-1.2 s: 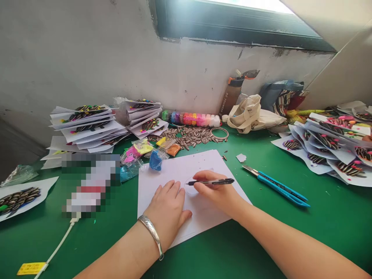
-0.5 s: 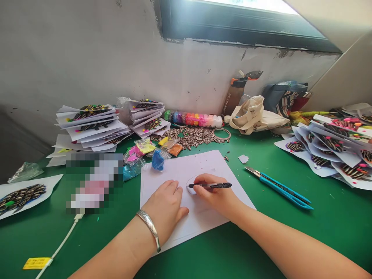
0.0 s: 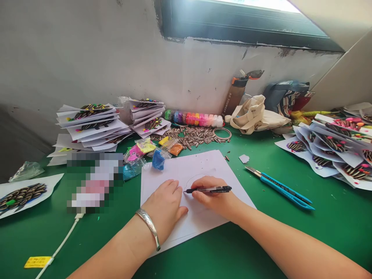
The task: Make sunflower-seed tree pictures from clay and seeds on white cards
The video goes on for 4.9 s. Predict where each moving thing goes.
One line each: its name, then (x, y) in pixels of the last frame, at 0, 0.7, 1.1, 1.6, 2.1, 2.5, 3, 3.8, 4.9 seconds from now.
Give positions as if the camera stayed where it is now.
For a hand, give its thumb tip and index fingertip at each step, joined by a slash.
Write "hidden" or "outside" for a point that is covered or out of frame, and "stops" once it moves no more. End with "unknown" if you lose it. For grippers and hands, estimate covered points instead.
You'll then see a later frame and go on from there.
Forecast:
black pen: (208, 190) (209, 189) (208, 191) (213, 187) (213, 186) (213, 186) (211, 189) (207, 190) (226, 189)
right hand: (195, 193)/(191, 191) (196, 194)/(191, 191) (196, 195)/(190, 195) (200, 191)/(195, 191) (201, 189)/(196, 189) (201, 189)/(196, 190) (198, 193)/(194, 196) (195, 196)/(188, 194) (211, 190)/(208, 192)

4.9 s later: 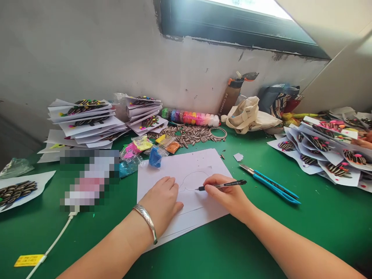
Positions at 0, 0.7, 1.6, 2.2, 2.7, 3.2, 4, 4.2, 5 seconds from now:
black pen: (221, 185) (223, 183) (232, 174) (231, 174) (231, 175) (232, 174) (223, 186) stops
right hand: (207, 186)/(204, 188) (208, 188)/(204, 191) (215, 181)/(213, 185) (216, 181)/(215, 186) (217, 183)/(217, 188) (217, 181)/(217, 187) (208, 187)/(205, 191) stops

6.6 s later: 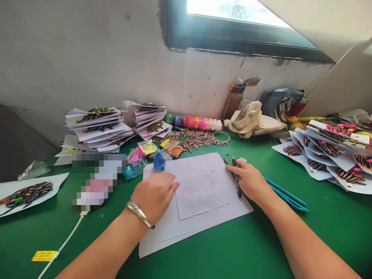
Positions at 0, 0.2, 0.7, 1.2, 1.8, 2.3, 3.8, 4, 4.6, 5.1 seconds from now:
plastic bag of blue clay: (160, 161) (159, 161) (168, 162) (188, 181) (190, 182) (188, 182) (188, 190) (187, 188) (187, 181) (188, 188)
left hand: (174, 182)/(173, 180) (162, 167)/(157, 158) (168, 169)/(166, 161) (189, 183)/(195, 178) (191, 181)/(192, 189) (190, 181)/(191, 184) (192, 186)/(188, 202) (192, 186)/(190, 197) (190, 184)/(191, 185) (194, 190)/(190, 192)
right hand: (243, 175)/(226, 168) (244, 176)/(227, 168) (220, 170)/(211, 158) (186, 187)/(183, 182) (187, 179)/(190, 186) (190, 183)/(196, 188) (189, 193)/(194, 198) (189, 190)/(197, 195) (190, 187)/(194, 189) (195, 192)/(194, 180)

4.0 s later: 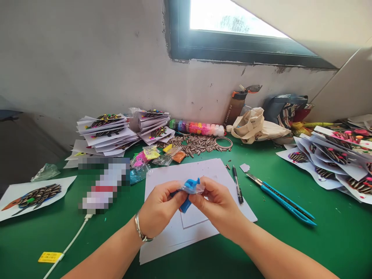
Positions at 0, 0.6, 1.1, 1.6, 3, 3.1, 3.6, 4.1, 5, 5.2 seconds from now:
plastic bag of blue clay: (188, 194) (189, 187) (189, 194) (186, 194) (188, 201) (186, 199) (181, 194) (169, 174) (169, 175) (169, 171)
piece of blue clay: hidden hidden hidden hidden hidden (203, 194) (210, 181) (217, 174) (213, 167) (217, 168)
left hand: (193, 192)/(192, 203) (192, 190)/(192, 190) (195, 196)/(191, 198) (190, 184)/(187, 193) (195, 187)/(191, 194) (193, 185)/(189, 190) (189, 181)/(186, 184) (174, 167)/(171, 168) (172, 177)/(177, 171) (178, 182)/(183, 178)
right hand: (191, 195)/(198, 202) (192, 192)/(195, 195) (197, 198)/(196, 186) (194, 199)/(192, 189) (198, 211)/(197, 212) (198, 207)/(199, 205) (200, 187)/(202, 184) (214, 165)/(210, 171) (215, 162)/(211, 161) (218, 160)/(211, 165)

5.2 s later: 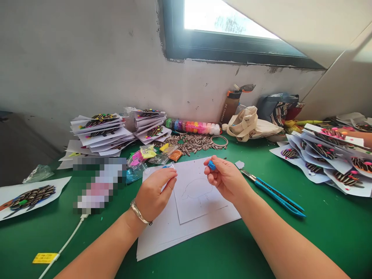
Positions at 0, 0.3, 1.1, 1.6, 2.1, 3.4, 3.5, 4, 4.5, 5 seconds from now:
piece of blue clay: (212, 165) (211, 162) (214, 165) (213, 162) hidden (188, 187) (190, 184) stops
small white card with pen outline: (198, 196) (198, 196) (198, 196) (198, 196) (197, 198) (195, 204) stops
left hand: (174, 180)/(179, 175) (176, 182)/(180, 178) (178, 190)/(181, 189) (178, 189)/(181, 187) (174, 185)/(179, 182) (195, 181)/(197, 181) (192, 178)/(194, 175) (192, 177)/(192, 176) (196, 182)/(191, 183) (194, 180)/(192, 180)
right hand: (212, 157)/(206, 163) (209, 162)/(205, 159) (215, 160)/(214, 156) (214, 156)/(209, 156) (208, 168)/(206, 176) (190, 178)/(178, 178) (192, 176)/(182, 174) (192, 181)/(185, 179) (193, 181)/(193, 188) (191, 183)/(197, 193)

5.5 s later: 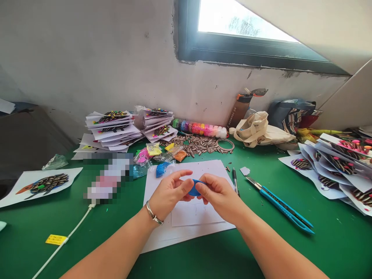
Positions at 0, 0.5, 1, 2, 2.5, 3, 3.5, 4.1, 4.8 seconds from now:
piece of blue clay: (195, 188) (194, 193) (194, 181) (192, 189) (194, 198) (195, 195) (194, 194) (192, 184) (192, 182)
left hand: (195, 179)/(196, 180) (201, 189)/(193, 197) (198, 189)/(194, 190) (197, 186)/(194, 190) (201, 187)/(194, 200) (196, 181)/(190, 197) (196, 180)/(192, 195) (194, 185)/(194, 179) (195, 187)/(193, 179)
right hand: (196, 184)/(199, 194) (195, 185)/(197, 194) (195, 183)/(195, 184) (193, 189)/(195, 187) (195, 183)/(194, 191) (197, 179)/(195, 190) (195, 182)/(193, 190) (197, 181)/(195, 184) (196, 190)/(200, 191)

